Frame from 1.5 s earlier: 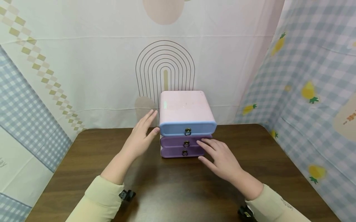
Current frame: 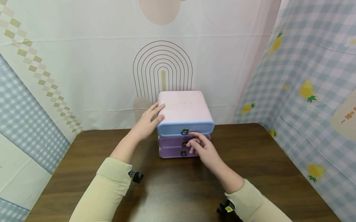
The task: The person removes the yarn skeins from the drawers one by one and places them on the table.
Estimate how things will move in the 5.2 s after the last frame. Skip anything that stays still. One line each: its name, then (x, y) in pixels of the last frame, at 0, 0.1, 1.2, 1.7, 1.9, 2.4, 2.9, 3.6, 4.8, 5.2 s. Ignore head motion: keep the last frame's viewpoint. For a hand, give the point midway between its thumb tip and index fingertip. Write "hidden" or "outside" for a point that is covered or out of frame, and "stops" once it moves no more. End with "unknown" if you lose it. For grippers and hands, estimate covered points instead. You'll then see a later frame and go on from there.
blue plastic drawer: (186, 128) (186, 128) (185, 128) (185, 128) (185, 129) (186, 133) (187, 138) (187, 144) (189, 146) (189, 146)
right hand: (190, 137) (189, 137) (184, 136) (185, 136) (185, 137) (186, 143) (187, 151) (188, 159) (195, 164) (205, 164)

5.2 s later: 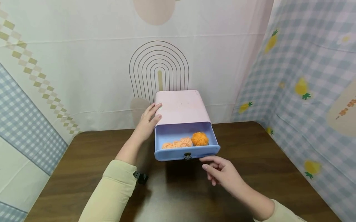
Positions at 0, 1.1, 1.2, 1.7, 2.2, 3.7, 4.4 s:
orange yarn ball: (200, 139) (200, 139) (200, 139) (200, 139) (200, 139) (199, 139) (198, 132)
right hand: (203, 163) (212, 136) (211, 135) (205, 133) (200, 138) (200, 141) (199, 133)

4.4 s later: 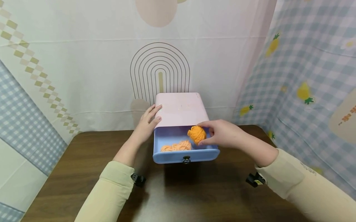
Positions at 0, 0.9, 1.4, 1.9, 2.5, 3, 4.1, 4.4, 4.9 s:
orange yarn ball: (197, 134) (216, 125) (225, 131) (223, 143) (226, 152) stops
right hand: (198, 136) (217, 126) (227, 131) (226, 143) (227, 152) (226, 152) (226, 136) (224, 131) (214, 127)

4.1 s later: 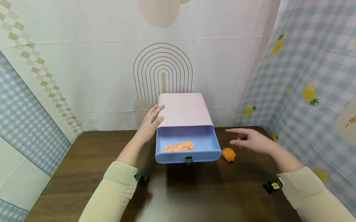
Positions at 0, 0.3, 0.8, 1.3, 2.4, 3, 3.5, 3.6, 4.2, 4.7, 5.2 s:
peach yarn skein: (179, 147) (179, 147) (179, 147) (179, 147) (178, 147) (177, 148) (177, 146) (177, 145) (183, 138) (203, 128) (227, 131)
right hand: (228, 137) (227, 132) (217, 127) (200, 133) (184, 148) (183, 149) (183, 147) (183, 146) (191, 137) (210, 129) (232, 132)

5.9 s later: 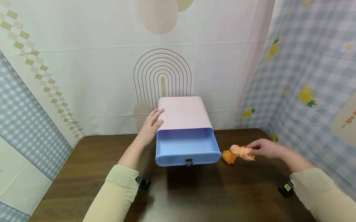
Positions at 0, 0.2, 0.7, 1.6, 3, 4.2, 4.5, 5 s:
peach yarn skein: (242, 152) (246, 155) (250, 157) (245, 155) stops
right hand: (247, 152) (251, 156) (254, 158) (251, 153) (238, 159) (212, 174) (204, 173) (197, 171)

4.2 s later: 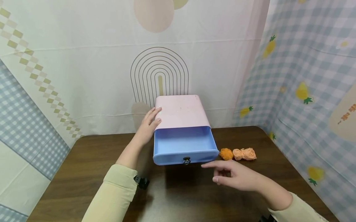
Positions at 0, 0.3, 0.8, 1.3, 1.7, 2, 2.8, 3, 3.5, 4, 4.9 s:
blue plastic drawer: (186, 150) (186, 150) (186, 150) (186, 150) (186, 150) (185, 150) (185, 149) (185, 149) (185, 146) (184, 139) (182, 133)
right hand: (210, 172) (202, 172) (195, 169) (190, 169) (186, 167) (184, 166) (185, 166) (185, 165) (185, 160) (184, 149) (182, 140)

